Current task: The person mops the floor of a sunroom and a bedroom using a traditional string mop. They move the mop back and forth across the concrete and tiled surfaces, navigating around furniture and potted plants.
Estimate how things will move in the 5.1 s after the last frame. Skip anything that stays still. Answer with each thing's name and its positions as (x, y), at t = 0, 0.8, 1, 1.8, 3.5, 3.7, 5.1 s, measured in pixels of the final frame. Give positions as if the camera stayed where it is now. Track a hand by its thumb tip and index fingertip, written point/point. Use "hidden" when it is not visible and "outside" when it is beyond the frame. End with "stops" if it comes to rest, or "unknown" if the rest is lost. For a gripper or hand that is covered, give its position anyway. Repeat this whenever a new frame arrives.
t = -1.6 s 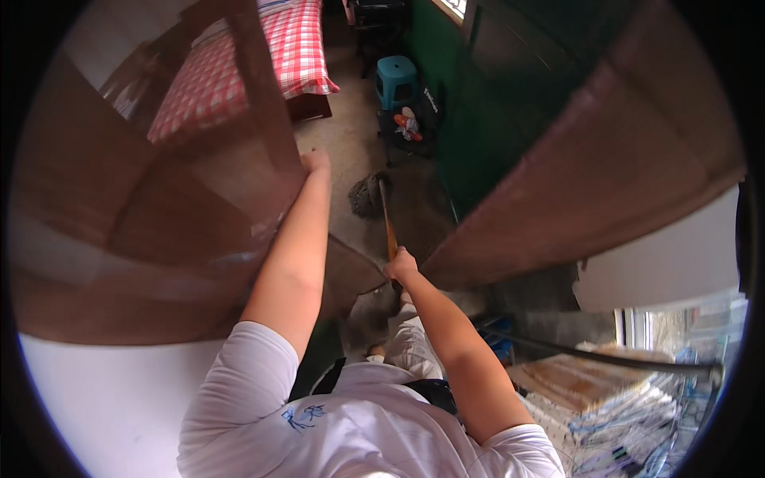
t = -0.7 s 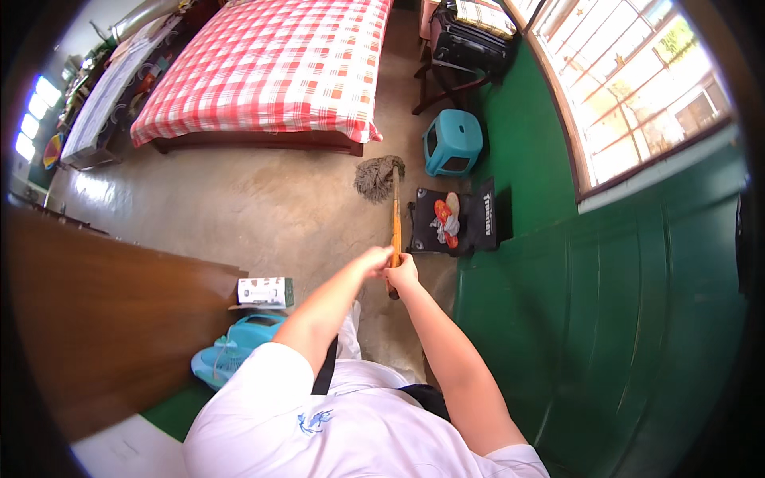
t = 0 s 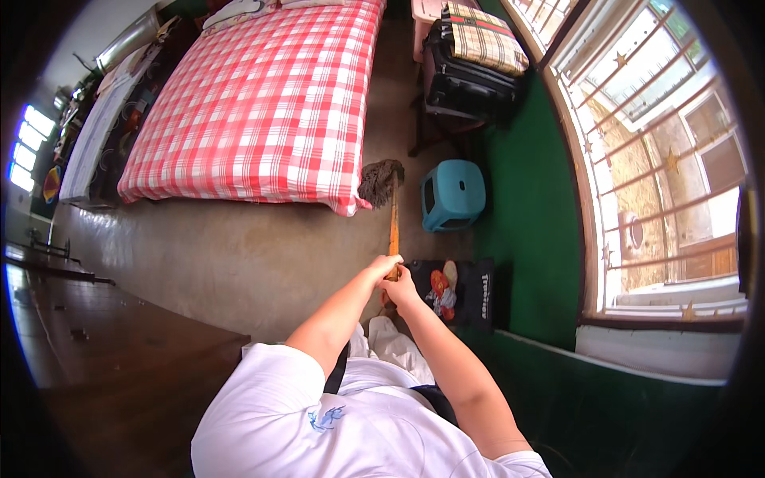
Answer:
string mop with wooden handle: (394, 215) (394, 109) (394, 91) (396, 46) (407, 61) (415, 88) (407, 202)
left hand: (400, 259)/(399, 267) (401, 136)/(399, 142) (401, 116)/(401, 122) (403, 65)/(402, 69) (401, 89)/(409, 87) (410, 120)/(416, 120) (382, 242)/(393, 241)
right hand: (380, 283)/(395, 268) (384, 150)/(396, 141) (386, 123)/(396, 120) (392, 66)/(400, 64) (408, 79)/(415, 85) (422, 111)/(429, 116) (390, 267)/(393, 256)

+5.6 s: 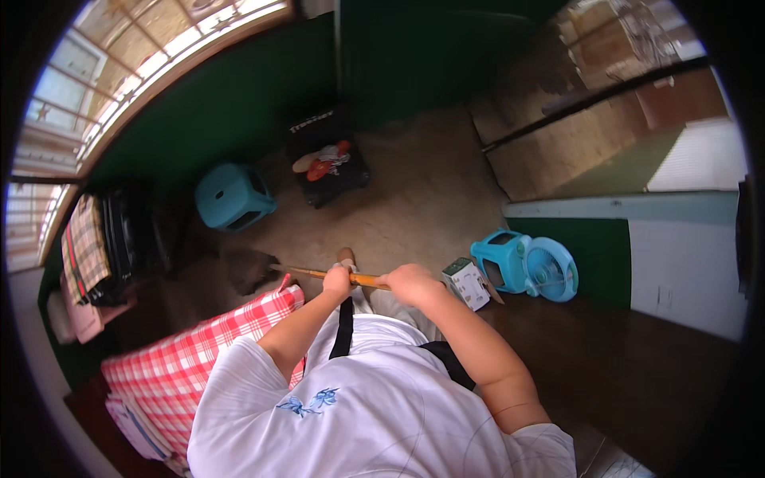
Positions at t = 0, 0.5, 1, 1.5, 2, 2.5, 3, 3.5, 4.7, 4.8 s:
string mop with wooden handle: (308, 272) (449, 263) (488, 215) (482, 241) (463, 344) (473, 410) (474, 448) (457, 465) (426, 380) (432, 384)
left hand: (353, 285)/(349, 276) (466, 286)/(467, 283) (471, 252)/(471, 252) (449, 281)/(448, 282) (424, 360)/(425, 359) (439, 418)/(442, 418) (442, 459)/(442, 458) outside (420, 375)/(422, 372) (425, 375)/(428, 375)
right hand: (396, 286)/(377, 284) (521, 326)/(511, 314) (486, 298)/(492, 283) (467, 336)/(474, 322) (440, 422)/(445, 407) (453, 470)/(457, 460) outside outside (462, 443)/(468, 438) (467, 444)/(474, 440)

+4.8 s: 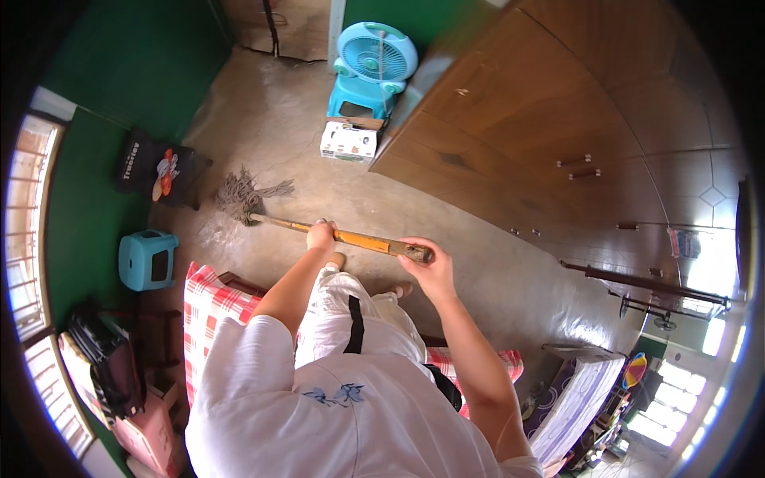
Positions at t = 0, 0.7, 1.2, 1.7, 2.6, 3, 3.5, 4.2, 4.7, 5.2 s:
string mop with wooden handle: (302, 227) (450, 270) (480, 272) (534, 266) (587, 326) (584, 347) (580, 343) (550, 338) (503, 322) (414, 283)
left hand: (331, 235)/(335, 233) (472, 285)/(469, 282) (488, 282)/(485, 280) (536, 283)/(535, 282) (571, 344)/(572, 343) (565, 362)/(563, 363) (560, 340)/(560, 340) (533, 316)/(531, 315) (500, 279)/(498, 278) (450, 248)/(447, 245)
right hand: (402, 258)/(404, 246) (513, 304)/(509, 294) (526, 295)/(519, 289) (570, 302)/(565, 289) (593, 367)/(593, 355) (578, 384)/(580, 376) (576, 360)/(576, 357) (557, 331)/(555, 332) (550, 278)/(534, 292) (505, 258)/(483, 256)

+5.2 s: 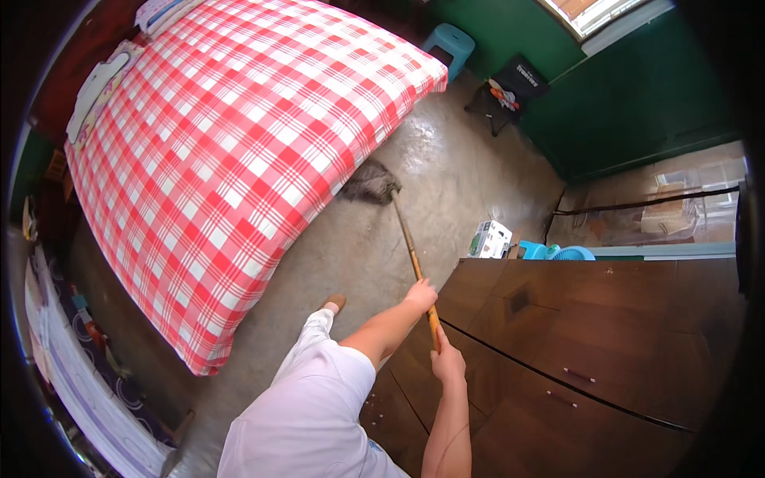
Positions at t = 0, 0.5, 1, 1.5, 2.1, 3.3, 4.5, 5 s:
string mop with wooden handle: (410, 247) (399, 293) (341, 364) (301, 383) (239, 435) (266, 395) (173, 449) (138, 412)
left hand: (427, 301)/(427, 300) (398, 328)/(401, 327) (326, 391)/(331, 385) (283, 442)/(281, 428) outside (238, 450)/(237, 447) outside (170, 449)/(167, 442)
right hand: (435, 353)/(441, 326) (387, 393)/(405, 360) (331, 407)/(335, 385) (297, 404)/(291, 400) (233, 457)/(234, 455) (267, 413)/(264, 409) (194, 461)/(195, 458) (165, 431)/(158, 413)

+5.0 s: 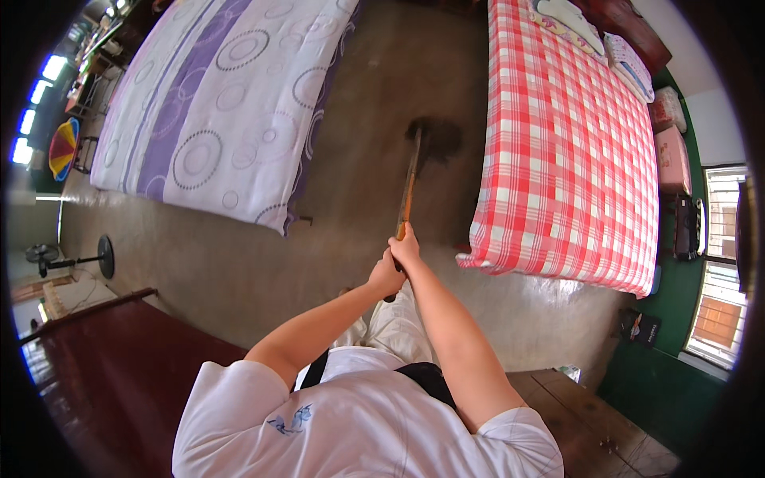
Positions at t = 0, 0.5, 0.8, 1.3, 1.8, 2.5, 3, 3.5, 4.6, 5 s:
string mop with wooden handle: (409, 191) (449, 125) (449, 80) (463, 29) (484, 3) (467, 12) (409, 12) outside (396, 89) (354, 111)
left hand: (407, 270)/(394, 254) (461, 189)/(446, 177) (456, 129)/(443, 119) (473, 46)/(461, 46) (493, 17)/(484, 17) (465, 22)/(458, 22) (440, 33)/(423, 36) (434, 4)/(421, 7) (449, 141)/(431, 141) (360, 173)/(353, 174)
right hand: (391, 240)/(410, 221) (439, 167)/(450, 153) (437, 112)/(447, 107) (454, 52)/(461, 53) (477, 17)/(482, 18) (451, 40)/(461, 36) (414, 42)/(415, 35) (408, 15)/(406, 9) (412, 145)/(405, 124) (368, 145)/(358, 143)

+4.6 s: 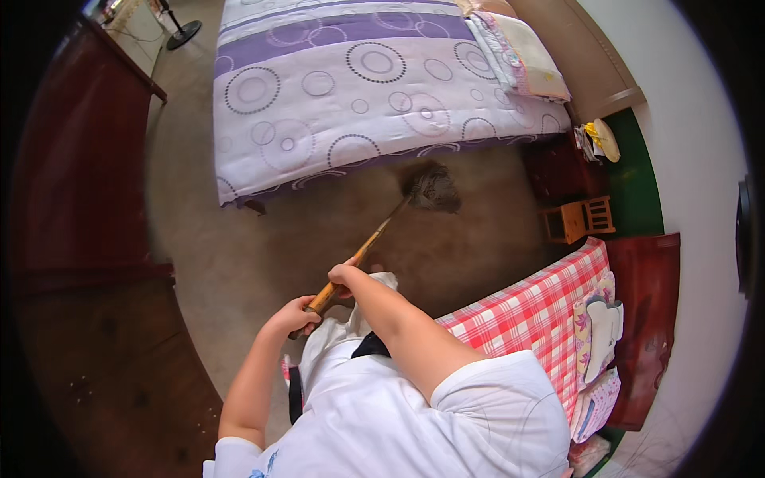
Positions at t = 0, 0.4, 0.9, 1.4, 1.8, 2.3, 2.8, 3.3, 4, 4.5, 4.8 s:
string mop with wooden handle: (373, 239) (330, 212) (274, 206) (191, 224) (219, 253) (272, 311) (214, 247) (169, 215) (196, 343) (183, 327) (173, 257)
left hand: (320, 319)/(322, 300) (261, 254)/(259, 248) (187, 237)/(188, 235) (108, 238)/(111, 230) (137, 250)/(140, 243) (197, 291)/(199, 288) (143, 212)/(147, 208) (115, 147)/(122, 143) (163, 278)/(168, 280) (155, 257)/(159, 259) (143, 178)/(149, 179)
right hand: (332, 279)/(355, 260) (313, 240)/(314, 229) (248, 241)/(251, 227) (158, 241)/(161, 236) (194, 254)/(196, 251) (250, 300)/(249, 299) (192, 230)/(194, 229) (150, 178)/(155, 176) (194, 307)/(196, 305) (181, 289)/(183, 289) (170, 218)/(173, 218)

